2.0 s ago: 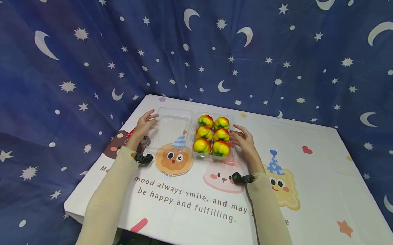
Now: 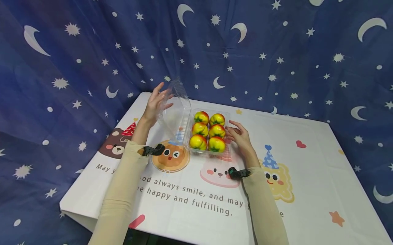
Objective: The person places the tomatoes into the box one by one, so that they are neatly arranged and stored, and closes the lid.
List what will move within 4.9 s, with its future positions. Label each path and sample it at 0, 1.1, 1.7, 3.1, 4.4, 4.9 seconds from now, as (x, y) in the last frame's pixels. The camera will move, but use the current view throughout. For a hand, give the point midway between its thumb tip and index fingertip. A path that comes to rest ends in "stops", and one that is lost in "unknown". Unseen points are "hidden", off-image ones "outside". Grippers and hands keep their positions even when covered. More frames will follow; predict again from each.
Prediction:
clear plastic clamshell box lid: (174, 113) (185, 111) (184, 111) (187, 110) (192, 111) (194, 112)
left hand: (163, 88) (180, 91) (178, 96) (182, 96) (187, 98) (189, 98)

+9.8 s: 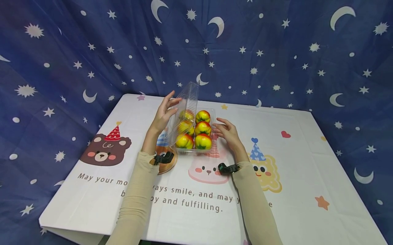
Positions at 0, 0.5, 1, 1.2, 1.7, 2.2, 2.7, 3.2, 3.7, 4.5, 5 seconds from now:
clear plastic clamshell box lid: (182, 112) (183, 112) (184, 113) (185, 113) (185, 113) (186, 114) (187, 114) (188, 115) (189, 116) stops
left hand: (175, 100) (176, 100) (176, 100) (177, 101) (178, 101) (178, 101) (179, 101) (181, 102) stops

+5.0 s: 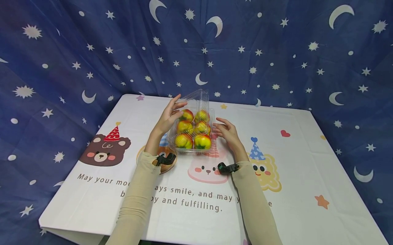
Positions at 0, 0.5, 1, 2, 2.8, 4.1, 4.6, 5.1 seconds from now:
clear plastic clamshell box lid: (190, 116) (191, 117) (191, 118) (192, 119) (193, 121) stops
left hand: (182, 103) (182, 103) (183, 104) (186, 104) (187, 106) (191, 108) stops

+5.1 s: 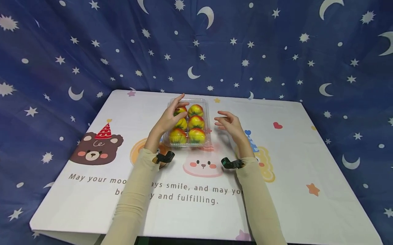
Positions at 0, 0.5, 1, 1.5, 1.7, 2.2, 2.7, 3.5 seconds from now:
right hand: (216, 115) (210, 132) (209, 132) (207, 132) (207, 132) (208, 132) (208, 131) (208, 111)

